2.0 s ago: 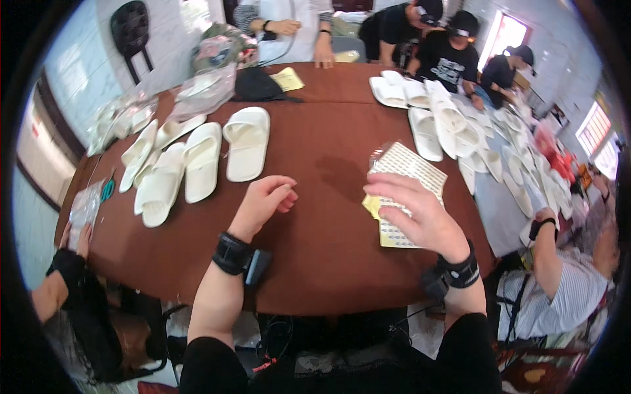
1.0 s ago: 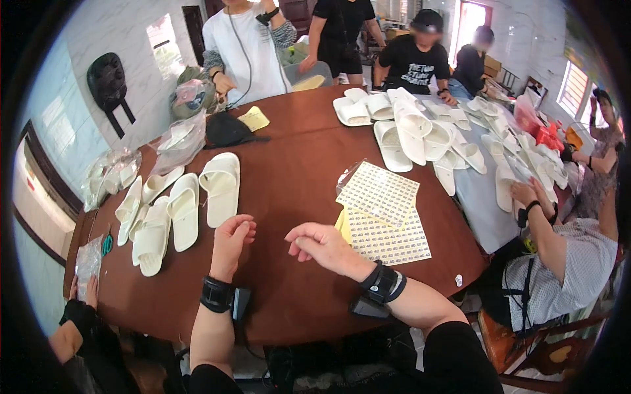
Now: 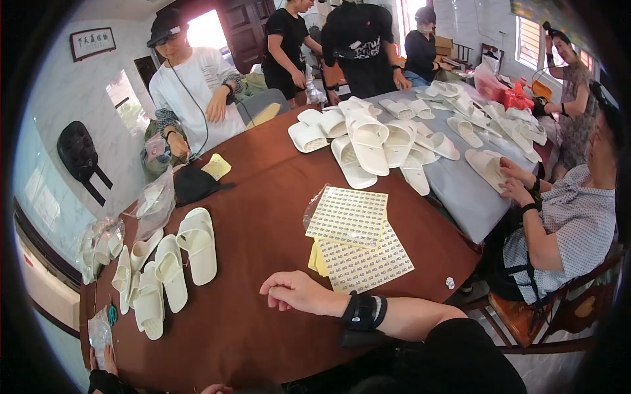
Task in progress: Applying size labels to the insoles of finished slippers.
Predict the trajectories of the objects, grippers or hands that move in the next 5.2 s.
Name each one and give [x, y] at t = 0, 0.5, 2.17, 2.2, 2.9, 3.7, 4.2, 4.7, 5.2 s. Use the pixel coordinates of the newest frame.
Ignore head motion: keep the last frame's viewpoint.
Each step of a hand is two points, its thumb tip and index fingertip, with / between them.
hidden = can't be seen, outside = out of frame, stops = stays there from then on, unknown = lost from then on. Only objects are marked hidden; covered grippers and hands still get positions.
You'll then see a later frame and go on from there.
left hand: [221, 391]/[225, 386] outside outside outside outside outside outside outside [215, 388]/[217, 387]
right hand: [271, 289]/[264, 292] [270, 290]/[263, 295] [252, 294]/[246, 299] [252, 293]/[246, 298] [254, 291]/[246, 296] [267, 284]/[260, 288] [272, 280]/[265, 283] stops

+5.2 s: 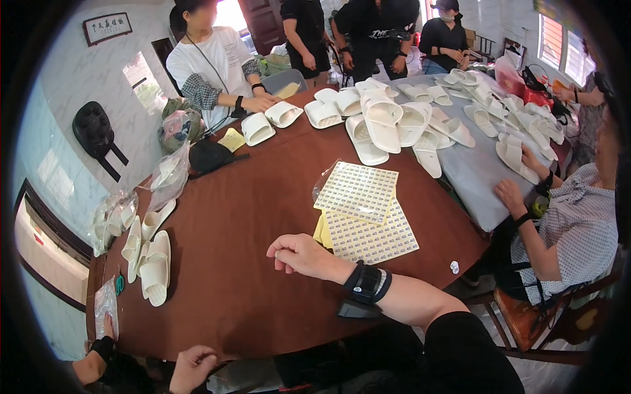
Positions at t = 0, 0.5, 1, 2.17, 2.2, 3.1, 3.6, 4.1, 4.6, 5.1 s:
white slide slipper: [155, 273] [155, 273] [155, 273] [165, 267] [165, 267] [263, 258] [262, 261] [264, 263] [252, 264] [253, 270]
white slide slipper: [159, 253] [159, 253] [159, 253] [169, 246] [168, 245] [281, 228] [278, 229] [277, 232] [265, 233] [268, 233]
left hand: [212, 357]/[214, 357] [184, 270]/[186, 266] [195, 258]/[178, 254] [172, 283]/[150, 270] [174, 282]/[152, 268] [258, 289]/[229, 246] [249, 288]/[234, 263] [244, 287]/[248, 275] [232, 291]/[233, 276] [232, 304]/[229, 287]
right hand: [278, 252]/[272, 257] [278, 251]/[272, 255] [287, 247]/[280, 251] [278, 246]/[273, 250] [278, 246]/[273, 250] [279, 245]/[273, 248] [279, 248]/[271, 250] [280, 245]/[273, 248] [284, 230]/[282, 220] [298, 206]/[302, 201]

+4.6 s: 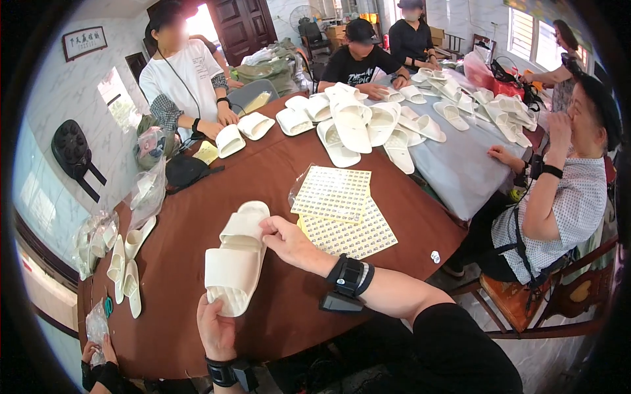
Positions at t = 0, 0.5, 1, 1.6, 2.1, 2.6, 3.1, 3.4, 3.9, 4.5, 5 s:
white slide slipper: [235, 270] [237, 276] [244, 277] [234, 273] [226, 275] [223, 305] [238, 275] [240, 279] [234, 284] stops
white slide slipper: [245, 238] [248, 238] [257, 237] [252, 237] [263, 220] [274, 255] [276, 260] [277, 260] [269, 268] [263, 271] [263, 271]
left hand: [218, 301]/[218, 286] [219, 313]/[215, 297] [226, 316]/[225, 299] [220, 315]/[221, 301] [198, 325]/[198, 311] [164, 305]/[169, 295] [191, 260]/[184, 252] [231, 297]/[216, 274] [255, 321]/[252, 305] [251, 316]/[247, 309] [251, 318]/[248, 310]
right hand: [263, 236]/[260, 226] [274, 211]/[278, 206] [272, 216]/[264, 219] [273, 214]/[266, 216] [293, 193]/[282, 193] [276, 207]/[272, 211] [271, 229]/[272, 213] [270, 235]/[270, 217] [265, 243]/[264, 230] [305, 208]/[299, 196] [334, 255]/[325, 250]

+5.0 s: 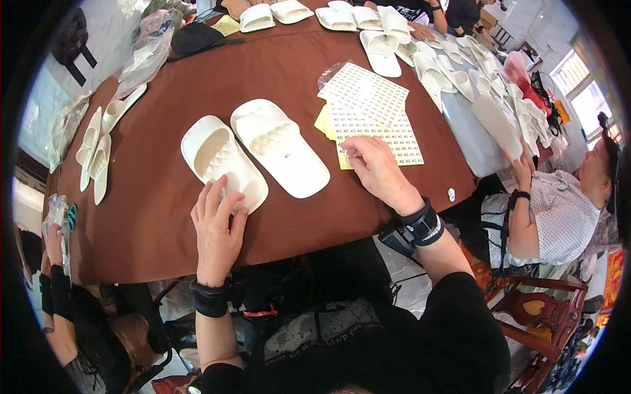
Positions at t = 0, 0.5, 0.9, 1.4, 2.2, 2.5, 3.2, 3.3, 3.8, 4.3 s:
small size 40 sticker: hidden hidden hidden hidden hidden [357, 138] [238, 160] stops
left hand: [239, 209]/[237, 198] [238, 209]/[238, 198] [238, 206]/[236, 195] [238, 199]/[236, 188] [237, 195]/[236, 185] [237, 193]/[231, 182] [236, 193]/[234, 183] [236, 193]/[235, 183] [238, 193]/[237, 176] [237, 193]/[236, 176]
right hand: [354, 156]/[348, 147] [355, 157]/[349, 144] [356, 156]/[349, 144] [354, 148]/[345, 135] [354, 141]/[346, 128] [356, 142]/[349, 128] [238, 152]/[234, 146] [236, 151]/[234, 145] [237, 148]/[235, 143] [246, 150]/[236, 147]

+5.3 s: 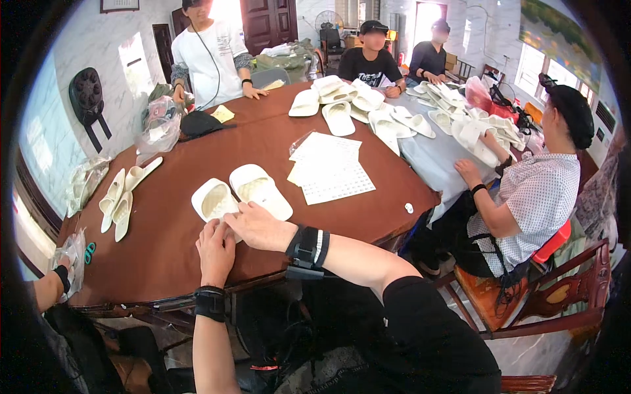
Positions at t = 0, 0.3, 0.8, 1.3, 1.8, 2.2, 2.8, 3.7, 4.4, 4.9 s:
white slide slipper: [220, 208] [220, 208] [220, 208] [220, 208] [220, 208] [220, 208] [220, 208] [220, 208] [231, 219] [220, 231]
small size 40 sticker: hidden hidden [233, 216] [233, 216] [233, 216] [233, 216] [233, 216] [233, 216] [241, 224] [231, 236]
left hand: [229, 236]/[226, 222] [228, 235]/[226, 222] [228, 238]/[226, 225] [225, 234]/[222, 224] [228, 235]/[226, 223] [229, 234]/[226, 222] [228, 233]/[226, 222] [231, 233]/[229, 227] [217, 207]/[210, 190] [198, 224]/[192, 208]
right hand: [239, 231]/[233, 222] [245, 229]/[233, 223] [257, 215]/[248, 204] [260, 234]/[256, 220] [260, 230]/[258, 221] [259, 226]/[257, 220] [260, 225]/[259, 220] [263, 222]/[256, 216] [241, 195]/[236, 181] [248, 190]/[248, 164]

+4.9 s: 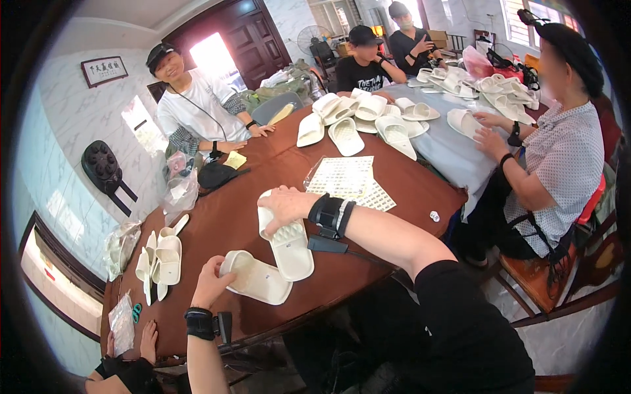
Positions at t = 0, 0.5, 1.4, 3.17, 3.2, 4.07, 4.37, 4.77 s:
white slide slipper: [255, 278] [216, 255] [210, 227] [227, 270] [227, 270] [240, 297] [267, 259] [331, 159]
white slide slipper: [287, 236] [270, 187] [254, 216] [255, 260] [255, 259] [273, 294] [290, 252] [344, 160]
small size 40 sticker: [268, 280] [229, 255] [225, 224] hidden hidden hidden hidden hidden
left hand: [233, 276]/[225, 261] [197, 273]/[172, 258] [216, 244]/[177, 227] [203, 296]/[178, 275] [203, 297]/[178, 276] [197, 308]/[175, 283] [206, 291]/[193, 273] [201, 303]/[195, 289]
right hand: [271, 236]/[266, 210] [275, 172]/[294, 149] [267, 208]/[268, 207] [280, 258]/[263, 253] [281, 258]/[263, 252] [304, 292]/[287, 269] [311, 244]/[301, 242] [356, 162]/[350, 162]

